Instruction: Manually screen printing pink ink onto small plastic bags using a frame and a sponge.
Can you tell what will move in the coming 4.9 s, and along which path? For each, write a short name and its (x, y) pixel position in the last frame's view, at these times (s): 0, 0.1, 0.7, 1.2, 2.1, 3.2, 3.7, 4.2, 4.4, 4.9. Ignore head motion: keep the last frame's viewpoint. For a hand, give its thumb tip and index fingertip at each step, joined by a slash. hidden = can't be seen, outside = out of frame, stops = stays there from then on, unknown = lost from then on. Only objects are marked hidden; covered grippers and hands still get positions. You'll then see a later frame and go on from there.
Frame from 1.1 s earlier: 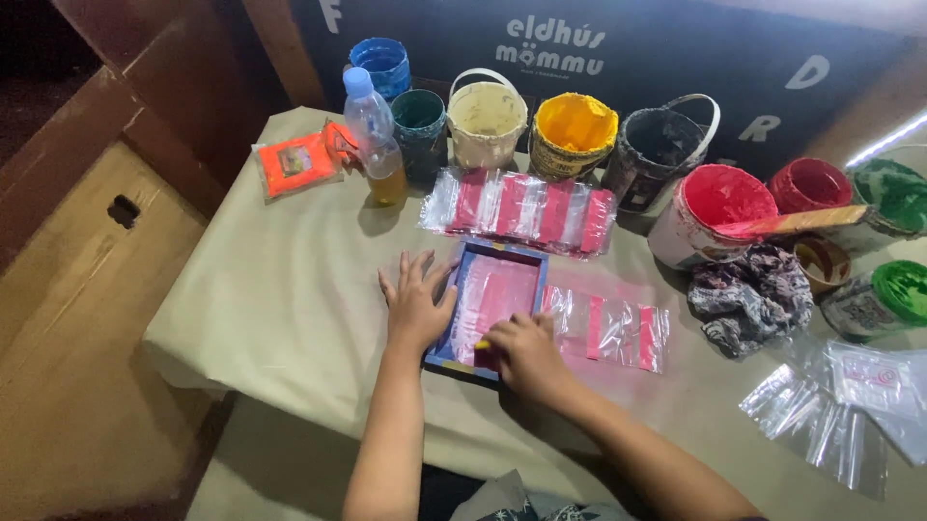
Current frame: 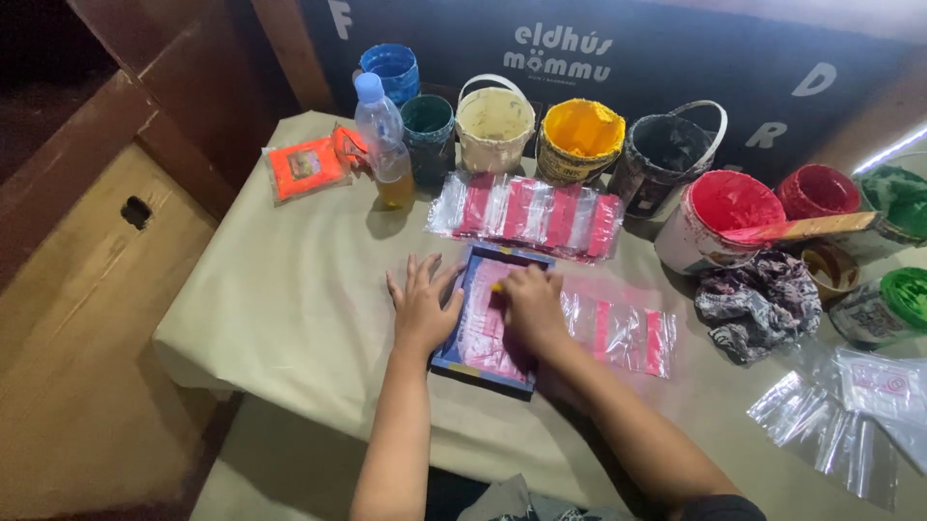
small yellow sponge: (498, 288) (490, 313) (503, 290) (524, 274) (512, 301) (509, 297) (498, 367) (502, 279) (485, 342) (482, 350)
left hand: (462, 292)/(464, 268) (462, 292)/(464, 269) (462, 293)/(463, 269) (461, 294)/(464, 270) (463, 294)/(464, 269) (463, 295)/(466, 270) (461, 293)/(466, 268) (463, 294)/(466, 266) (464, 295)/(466, 267) (469, 274)/(465, 271)
right hand: (504, 300)/(500, 294) (497, 328)/(491, 318) (512, 301)/(507, 296) (531, 284)/(526, 281) (517, 314)/(513, 312) (521, 306)/(517, 307) (509, 375)/(502, 364) (510, 288)/(506, 286) (497, 358)/(489, 345) (497, 363)/(489, 354)

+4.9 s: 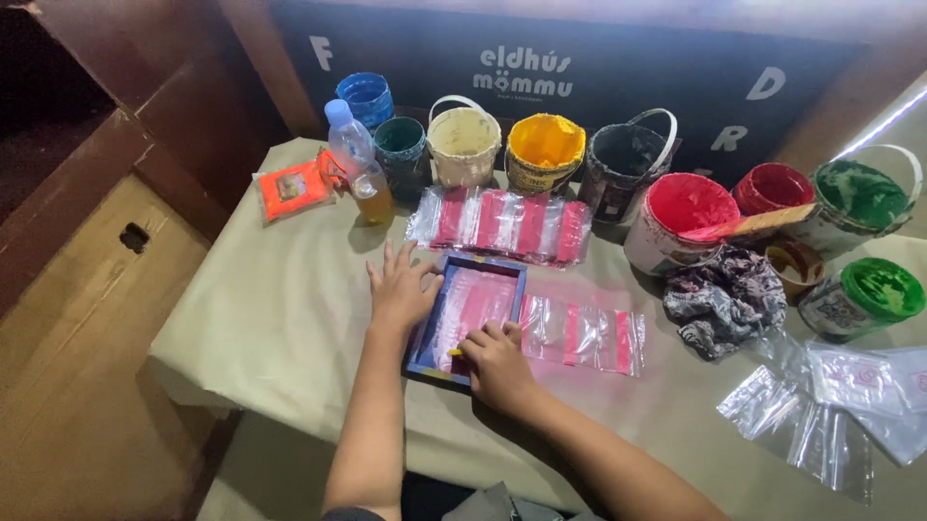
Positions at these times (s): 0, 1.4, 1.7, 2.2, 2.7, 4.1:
small yellow sponge: (456, 352) (462, 337) (472, 319) (468, 362) (484, 308) (461, 362)
left hand: (442, 279)/(439, 276) (444, 267)/(445, 251) stops
right hand: (471, 364)/(463, 355) (464, 348)/(461, 337) (481, 325)/(472, 326) (475, 369)/(467, 354) (492, 322)/(479, 310) (466, 366)/(467, 371)

